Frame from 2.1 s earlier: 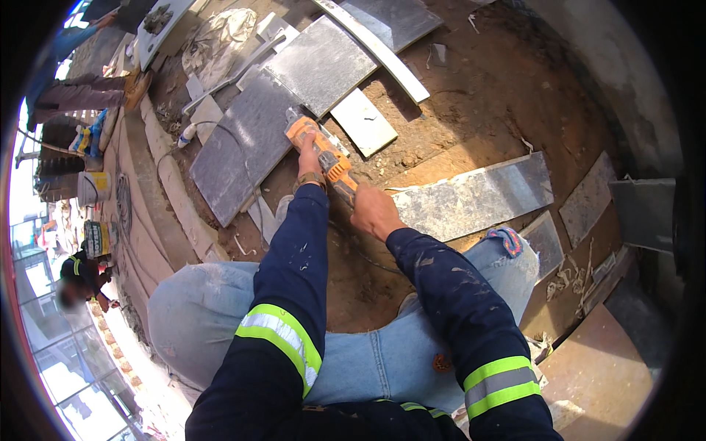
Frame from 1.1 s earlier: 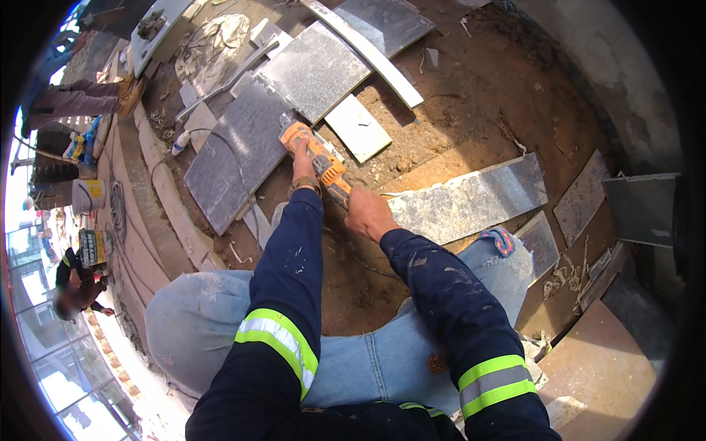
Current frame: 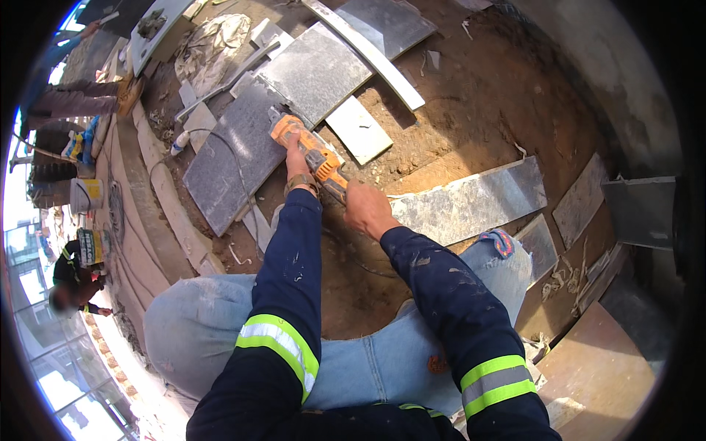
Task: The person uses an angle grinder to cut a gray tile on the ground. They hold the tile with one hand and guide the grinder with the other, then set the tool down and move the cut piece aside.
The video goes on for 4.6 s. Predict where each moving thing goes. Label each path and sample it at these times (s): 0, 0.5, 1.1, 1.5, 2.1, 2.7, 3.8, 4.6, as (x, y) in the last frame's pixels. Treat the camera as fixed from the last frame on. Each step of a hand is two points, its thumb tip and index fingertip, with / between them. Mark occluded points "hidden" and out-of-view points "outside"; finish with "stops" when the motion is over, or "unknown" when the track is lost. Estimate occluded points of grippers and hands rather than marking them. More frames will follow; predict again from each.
orange angle grinder: (314, 158) (327, 145) (370, 83) (494, 103) (460, 92) (435, 103) (439, 104) (444, 109)
gray stone tile piece: (234, 158) (234, 158) (234, 158) (248, 149) (258, 149) (260, 153) (252, 153) (261, 154)
left hand: (295, 130)/(309, 134) (300, 112)/(324, 116) (316, 122)/(290, 121) (208, 221)/(212, 228) (219, 227)/(227, 234) (218, 230)/(229, 242) (217, 236)/(223, 239) (224, 229)/(225, 237)
right hand: (353, 209)/(357, 196) (361, 163)/(350, 202) (386, 177)/(396, 180) (473, 221)/(478, 211) (442, 202)/(449, 192) (423, 201)/(433, 192) (429, 209)/(438, 203) (434, 211)/(443, 202)

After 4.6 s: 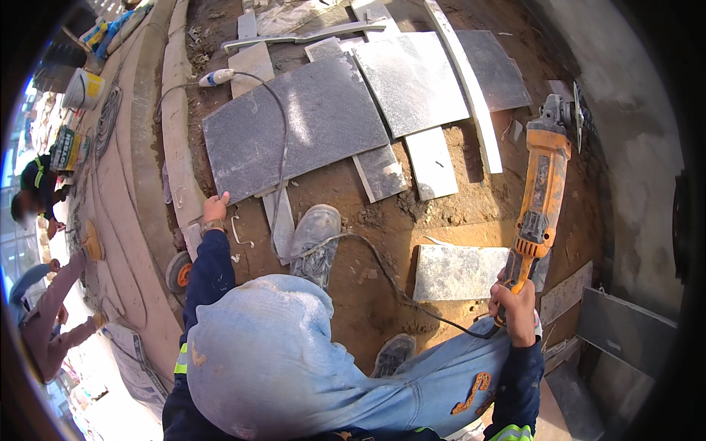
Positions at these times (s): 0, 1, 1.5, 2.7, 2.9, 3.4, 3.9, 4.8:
orange angle grinder: (541, 209) (431, 175) (430, 190) (383, 196) (386, 194) (389, 194) (394, 190) (384, 184)
left hand: (227, 191)/(223, 199) (366, 123)/(385, 159) (417, 140)/(428, 146) (378, 160)/(380, 164) (382, 156)/(384, 161) (385, 158)/(388, 161) (390, 159)/(392, 162) (378, 153)/(383, 156)
right hand: (495, 288)/(501, 280) (407, 272)/(415, 275) (453, 234)/(427, 250) (393, 266)/(401, 257) (397, 263)/(404, 254) (400, 264)/(405, 258) (406, 261)/(410, 256) (403, 256)/(410, 251)

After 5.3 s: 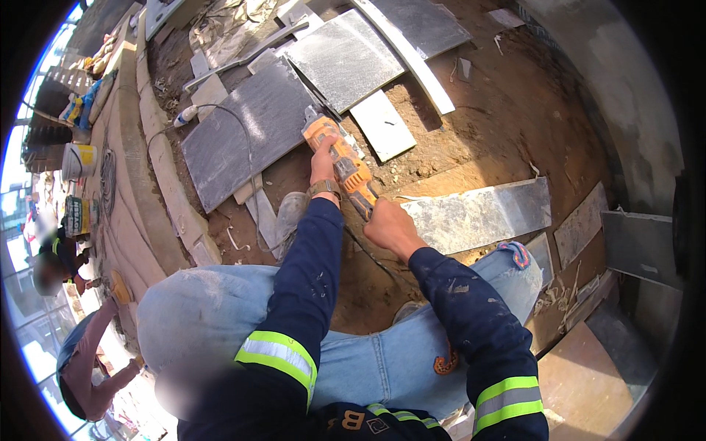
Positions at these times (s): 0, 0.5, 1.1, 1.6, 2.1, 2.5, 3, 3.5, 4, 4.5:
orange angle grinder: (344, 162) (347, 160) (341, 159) (353, 144) (370, 141) (450, 132) (519, 213) (505, 216) stops
left hand: (333, 135)/(341, 138) (335, 133)/(343, 135) (327, 130)/(336, 133) (329, 108)/(348, 110) (346, 104)/(365, 108) (352, 124)/(357, 136) (389, 129)/(391, 133) (381, 130)/(384, 136) unknown
right hand: (375, 223)/(381, 218) (377, 221)/(383, 216) (360, 216)/(377, 217) (385, 172)/(364, 209) (366, 226)/(375, 227) (408, 199)/(413, 199) (465, 216)/(464, 219) (454, 218)/(453, 224) (454, 219)/(454, 225) (455, 220)/(466, 237)

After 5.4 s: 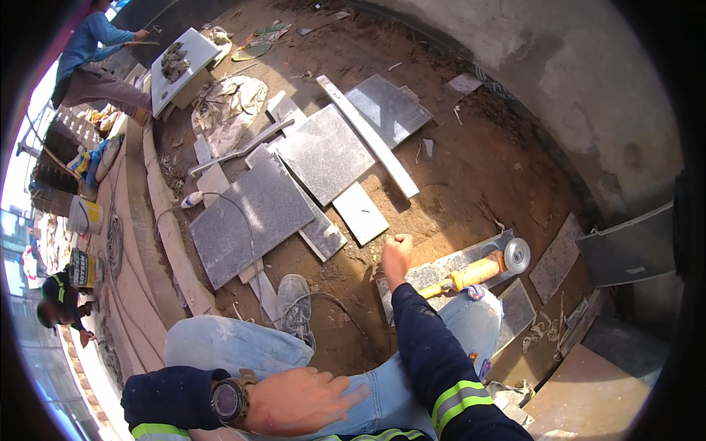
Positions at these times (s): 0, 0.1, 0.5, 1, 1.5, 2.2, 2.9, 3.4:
long white straightedge bar: (370, 135) (370, 135) (366, 124) (466, 126) (563, 316) (539, 304) (465, 278) (465, 278)
left hand: (347, 414)/(357, 382) (353, 420)/(371, 383) (322, 433)/(357, 405) (338, 433)/(364, 397) (329, 354)/(358, 314) (356, 398)/(378, 350) outside outside
right hand: (391, 236)/(398, 236) (391, 228)/(400, 224) (400, 182)/(411, 162) (492, 211)/(504, 202) (510, 373)/(512, 376) (502, 344)/(503, 349) outside outside

